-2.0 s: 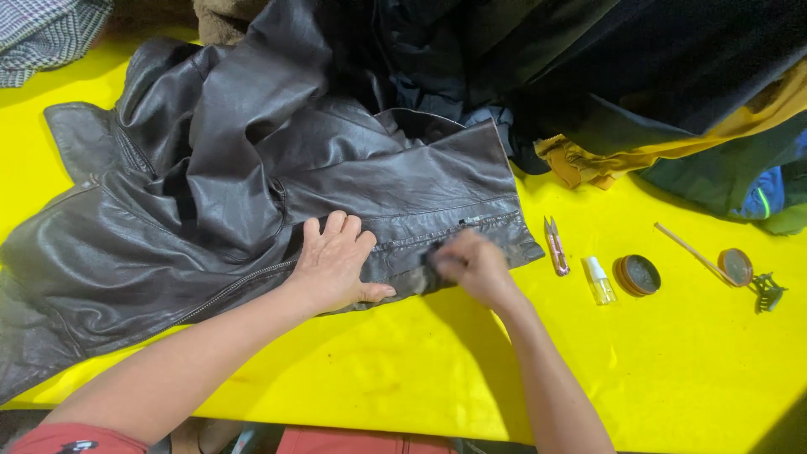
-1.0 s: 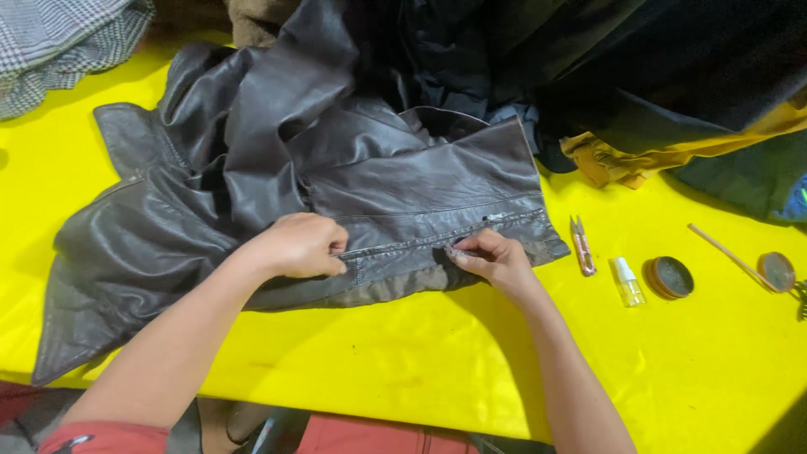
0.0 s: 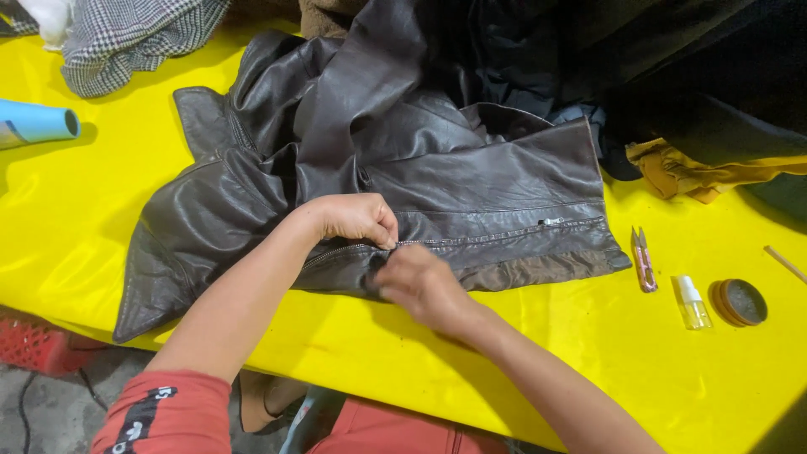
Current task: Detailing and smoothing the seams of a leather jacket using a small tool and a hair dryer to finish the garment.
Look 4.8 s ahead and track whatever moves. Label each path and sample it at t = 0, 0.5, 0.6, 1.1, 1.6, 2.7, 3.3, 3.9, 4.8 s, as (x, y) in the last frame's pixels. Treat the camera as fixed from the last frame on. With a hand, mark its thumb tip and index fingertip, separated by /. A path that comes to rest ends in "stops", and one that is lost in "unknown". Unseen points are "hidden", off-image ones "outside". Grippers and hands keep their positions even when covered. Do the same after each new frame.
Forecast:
small dark polishing pad: (378, 269) (339, 303) (351, 294) (442, 246) (667, 253) (744, 297) stops
left hand: (395, 248)/(395, 249) (391, 245)/(395, 246) (391, 244)/(395, 245) (398, 249)/(398, 250) (409, 257)/(396, 254) (415, 296)/(399, 252) (414, 251)/(402, 259) (410, 244)/(402, 249) (416, 248)/(409, 252)
right hand: (382, 289)/(378, 280) (345, 306)/(341, 302) (360, 304)/(354, 297) (439, 260)/(437, 250) (654, 257)/(660, 244) (552, 272)/(574, 240) (511, 296)/(500, 280) (495, 286)/(490, 273) (464, 294)/(464, 295)

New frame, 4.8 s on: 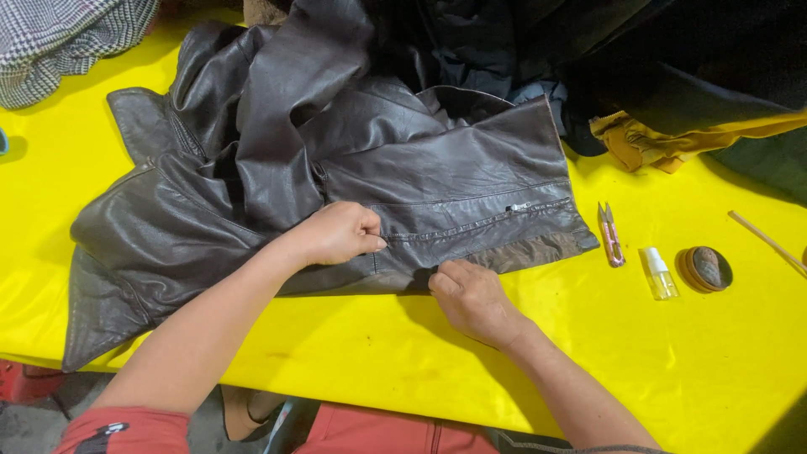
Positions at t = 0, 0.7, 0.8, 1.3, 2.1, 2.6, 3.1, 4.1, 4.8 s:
red thread snips: (610, 236) (610, 236) (610, 236) (610, 236) (610, 236) (610, 236) (605, 230) (447, 280) (452, 262)
left hand: (377, 247)/(372, 251) (397, 292)/(397, 246) (395, 293)/(396, 243) (394, 302)/(388, 244) (444, 330)/(437, 258) (434, 332)/(442, 277) (436, 305)/(441, 272) (407, 240)/(412, 241) (411, 255)/(422, 257)
right hand: (433, 289)/(433, 290) (447, 310)/(436, 294) (440, 309)/(435, 291) (492, 296)/(503, 253) (518, 264)/(515, 264) (543, 261)/(555, 273) (602, 229)/(610, 234) (444, 295)/(442, 297) (447, 276)/(442, 244)

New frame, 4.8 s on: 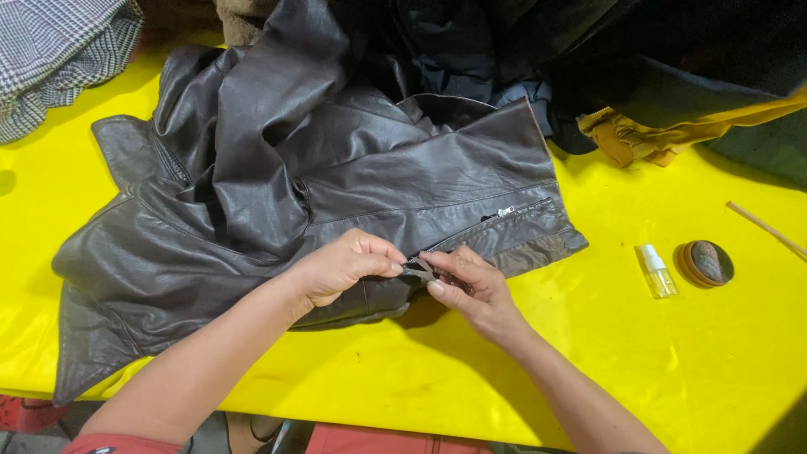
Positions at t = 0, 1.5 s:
right hand: (433, 288)/(427, 255) (418, 280)/(420, 251)

